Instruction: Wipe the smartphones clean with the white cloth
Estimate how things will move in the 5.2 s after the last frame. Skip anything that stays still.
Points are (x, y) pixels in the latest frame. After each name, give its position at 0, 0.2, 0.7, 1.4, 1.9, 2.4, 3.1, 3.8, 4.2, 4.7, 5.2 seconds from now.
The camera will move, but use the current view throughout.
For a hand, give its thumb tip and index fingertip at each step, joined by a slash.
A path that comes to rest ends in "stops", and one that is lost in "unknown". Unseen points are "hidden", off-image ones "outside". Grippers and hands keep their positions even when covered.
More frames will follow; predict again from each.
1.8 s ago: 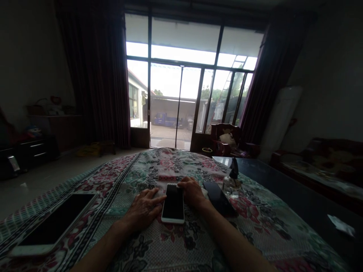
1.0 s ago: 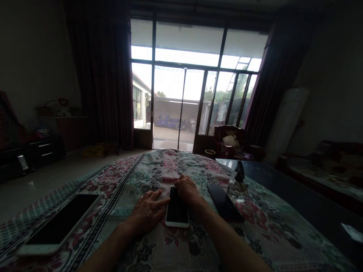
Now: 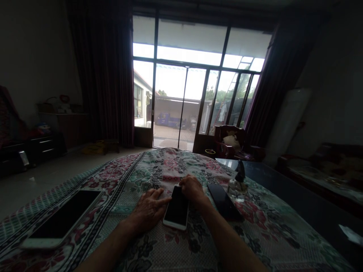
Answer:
small white cloth: (180, 186) (175, 185) (176, 184) (179, 180) (177, 185) (175, 191) (176, 190) (177, 194) (177, 194) (177, 187) (176, 196)
left hand: (166, 206)/(172, 199) (166, 206)/(172, 199) (166, 206)/(173, 199) (166, 206)/(173, 198) (169, 208)/(174, 199) (168, 208)/(172, 199) (169, 210)/(172, 201) (170, 212)/(170, 203) (168, 220)/(171, 207) stops
right hand: (184, 185)/(179, 186) (182, 188)/(177, 191) (181, 188)/(175, 190) (183, 180)/(178, 180) (180, 190)/(176, 193) (178, 198)/(174, 201) (181, 193)/(175, 195) (182, 200)/(174, 201) (182, 199)/(174, 201) (182, 191)/(174, 192) (182, 200)/(174, 200)

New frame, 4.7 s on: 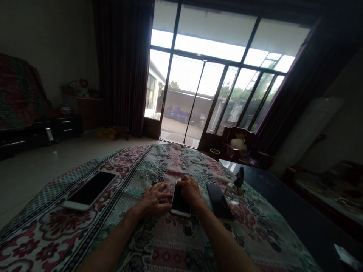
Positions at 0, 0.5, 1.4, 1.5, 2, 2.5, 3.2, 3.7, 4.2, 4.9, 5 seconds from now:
white smartphone: (181, 200) (179, 200) (180, 197) (179, 197) (175, 197) stops
small white cloth: (179, 181) (177, 189) (186, 187) (185, 188) (181, 187) (180, 189) (181, 180) (180, 200) (177, 184) (174, 194) (174, 190)
left hand: (170, 207)/(172, 197) (169, 208)/(172, 198) (170, 216)/(173, 195) (168, 215)/(172, 194) (169, 214)/(168, 189) stops
right hand: (183, 186)/(176, 185) (182, 193)/(175, 192) (191, 192)/(185, 188) (190, 192)/(183, 188) (185, 190)/(180, 188) (184, 192)/(179, 192) (182, 181)/(179, 185) (183, 202)/(178, 206) (179, 184)/(177, 189) (178, 203)/(172, 201) (178, 195)/(173, 197)

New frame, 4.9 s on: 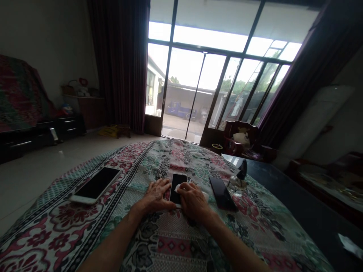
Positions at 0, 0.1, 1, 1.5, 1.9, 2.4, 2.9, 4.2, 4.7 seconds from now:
small white cloth: (178, 188) (177, 184) (174, 185) (173, 179) (176, 183) (175, 174) (182, 173) (188, 177) (188, 177)
right hand: (182, 196)/(176, 194) (181, 189)/(176, 190) (178, 190)/(173, 192) (175, 181)/(173, 185) (180, 187)/(174, 188) (177, 176)/(174, 179) (184, 178)/(180, 177) (191, 178)/(187, 179) (190, 179)/(187, 181)

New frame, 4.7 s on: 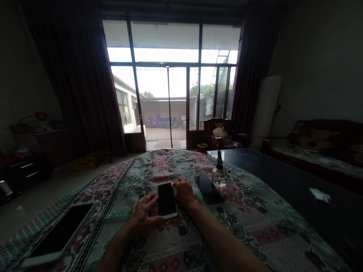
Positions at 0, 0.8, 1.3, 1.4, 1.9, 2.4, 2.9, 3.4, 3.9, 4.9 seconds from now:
small white cloth: (173, 184) (173, 190) (170, 192) (169, 195) (169, 206) (165, 208) (169, 200) (167, 199) (169, 189) (166, 192)
right hand: (175, 186)/(173, 189) (177, 192)/(173, 195) (174, 194)/(169, 195) (174, 197)/(169, 198) (175, 210)/(169, 213) (172, 209)/(167, 214) (174, 201)/(168, 203) (171, 203)/(169, 205) (171, 193)/(170, 194) (170, 200)/(168, 200)

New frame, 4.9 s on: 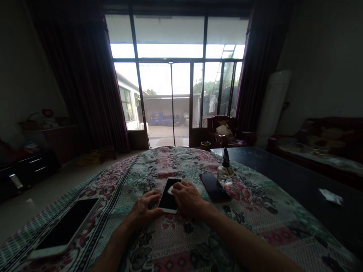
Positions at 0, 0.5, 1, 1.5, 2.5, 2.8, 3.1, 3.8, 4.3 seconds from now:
small white cloth: (171, 190) (170, 181) (173, 179) (176, 179) (175, 182) (178, 180) stops
left hand: (163, 211)/(163, 197) (163, 210)/(164, 198) (163, 208)/(165, 197) (163, 209)/(165, 197) (164, 210)/(164, 189) (163, 206)/(159, 189) (163, 207)/(160, 195) stops
right hand: (175, 197)/(173, 197) (172, 187)/(171, 187) (175, 184)/(174, 184) (179, 183)/(176, 182) (179, 187)/(176, 188) (182, 184)/(178, 184) (182, 183)/(179, 188) (184, 184)/(180, 186) (181, 188)/(178, 189)

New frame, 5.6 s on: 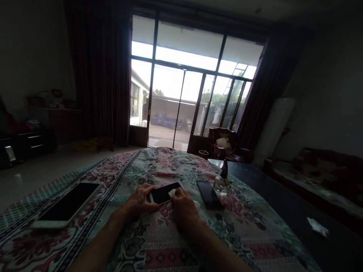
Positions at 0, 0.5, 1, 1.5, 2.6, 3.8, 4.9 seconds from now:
small white cloth: (172, 193) (179, 189) (182, 190) (179, 192) (166, 190) (175, 183) (155, 195)
left hand: (156, 206)/(157, 190) (156, 205)/(158, 189) (155, 203)/(157, 187) (154, 202)/(156, 187) (152, 202)/(150, 186) stops
right hand: (176, 205)/(170, 201) (184, 198)/(177, 196) (186, 196)/(180, 196) (184, 200)/(176, 194) (166, 199)/(163, 197) (179, 188)/(174, 185) (158, 200)/(156, 205)

